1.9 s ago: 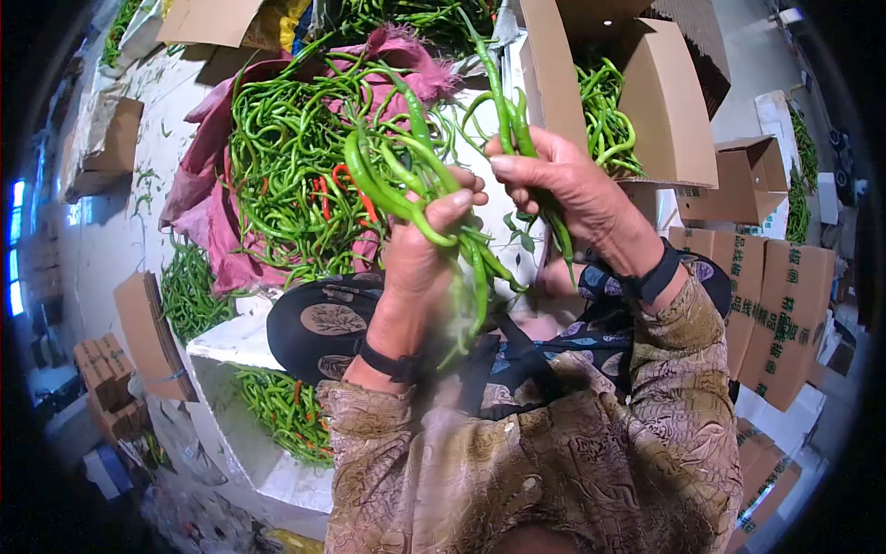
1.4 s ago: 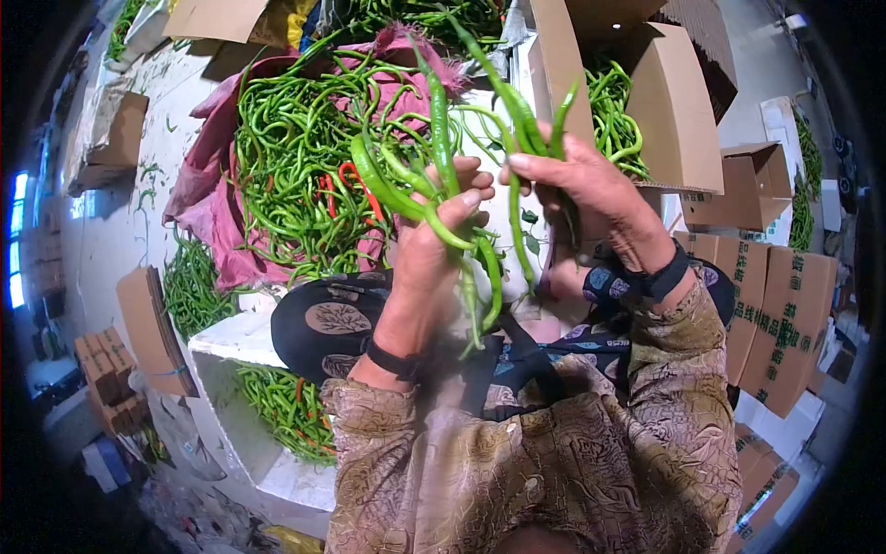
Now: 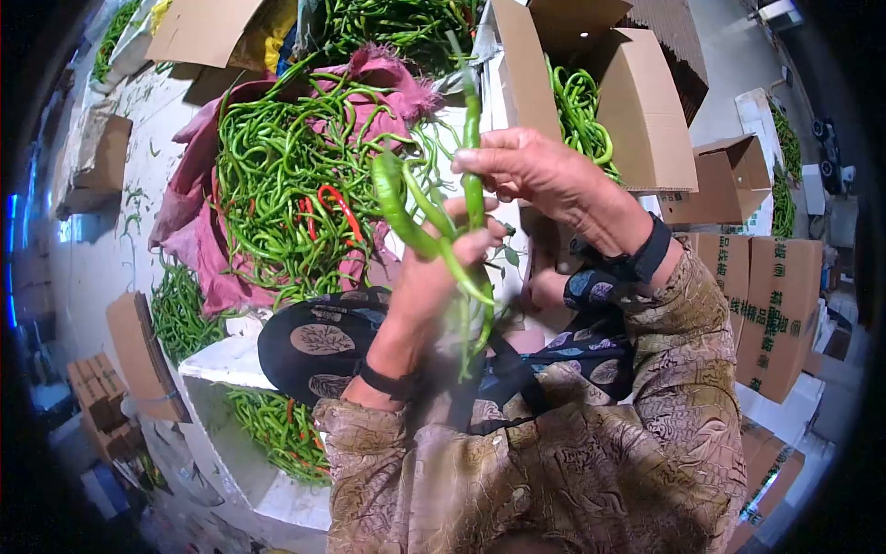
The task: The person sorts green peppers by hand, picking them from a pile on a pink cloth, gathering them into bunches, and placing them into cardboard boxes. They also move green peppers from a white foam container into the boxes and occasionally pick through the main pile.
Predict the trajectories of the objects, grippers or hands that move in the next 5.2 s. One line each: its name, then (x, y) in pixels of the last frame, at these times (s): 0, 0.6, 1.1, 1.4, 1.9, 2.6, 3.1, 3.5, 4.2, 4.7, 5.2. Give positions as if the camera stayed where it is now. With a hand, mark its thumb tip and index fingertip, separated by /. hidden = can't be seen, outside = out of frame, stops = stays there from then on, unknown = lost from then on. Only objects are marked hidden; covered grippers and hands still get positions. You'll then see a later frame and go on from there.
large bunch of green peppers: (429, 229) (403, 231) (405, 211) (402, 249) (498, 281) (469, 282) (410, 243) (424, 248) (455, 246) (482, 229) (466, 220)
long thick green pepper: (472, 152) (541, 138) (259, 359) hidden hidden hidden hidden hidden hidden hidden hidden
left hand: (491, 233)/(487, 210) (433, 212)/(439, 203) (433, 214)/(440, 207) (458, 264)/(464, 250) (536, 330)/(537, 309) (516, 317)/(526, 284) (408, 218)/(431, 192) (415, 211)/(424, 181) (361, 189)/(363, 178) (478, 256)/(462, 215) (458, 281)/(445, 243)
right hand: (462, 158)/(467, 175) (542, 107)/(532, 123) (277, 410)/(266, 377) (463, 173)/(424, 176) (440, 239)/(418, 239) (483, 150)/(487, 145) (457, 286)/(445, 254) (477, 247)/(453, 236) (479, 276)/(463, 271) (479, 255)/(468, 228) (467, 239)/(449, 223)

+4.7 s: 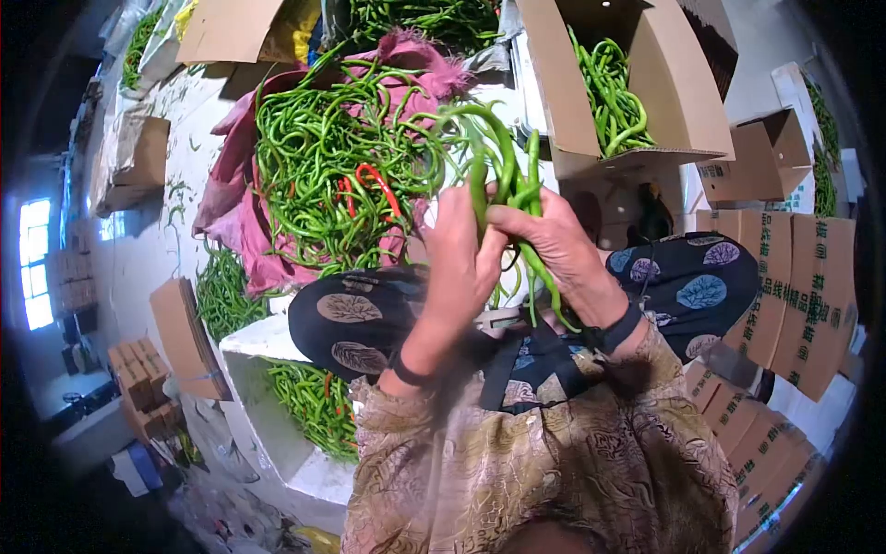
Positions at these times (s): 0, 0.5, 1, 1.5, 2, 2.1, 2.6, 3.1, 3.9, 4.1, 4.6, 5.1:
large bunch of green peppers: (508, 194) (493, 187) (496, 201) (500, 196) (514, 175) (544, 134) (625, 81) (589, 74) hidden hidden hidden hidden
handful of green peppers: hidden hidden hidden hidden hidden hidden hidden hidden (370, 87) (375, 86) (389, 66) (334, 59)
left hand: (499, 217)/(482, 177) (482, 243)/(466, 205) (408, 250)/(413, 227) (442, 260)/(436, 242) (431, 251)/(427, 233) (426, 253)/(423, 235) (289, 205)/(292, 192) (412, 168)/(413, 164) (381, 90)/(357, 91) (394, 97)/(379, 92) (401, 71)/(392, 71) (327, 70)/(326, 58)
right hand: (497, 213)/(488, 189) (488, 200)/(471, 186) (490, 201)/(466, 188) (508, 227)/(463, 205) (510, 189)/(485, 175) (547, 144)/(516, 131) (654, 58)/(650, 48) (486, 201)/(484, 193) (470, 141)/(481, 126) (475, 142)/(480, 132) stops

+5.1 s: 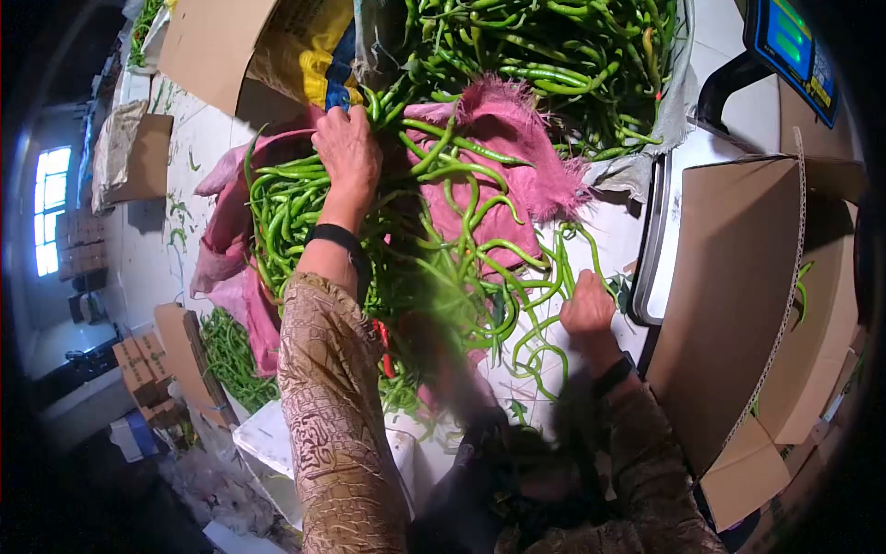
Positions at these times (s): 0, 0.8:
handful of green peppers: (371, 116) (422, 143)
thin curved green pepper: (565, 266) (568, 284)
left hand: (358, 135)/(356, 114) (431, 167)/(446, 124)
right hand: (574, 298)/(583, 282) (571, 319)/(580, 317)

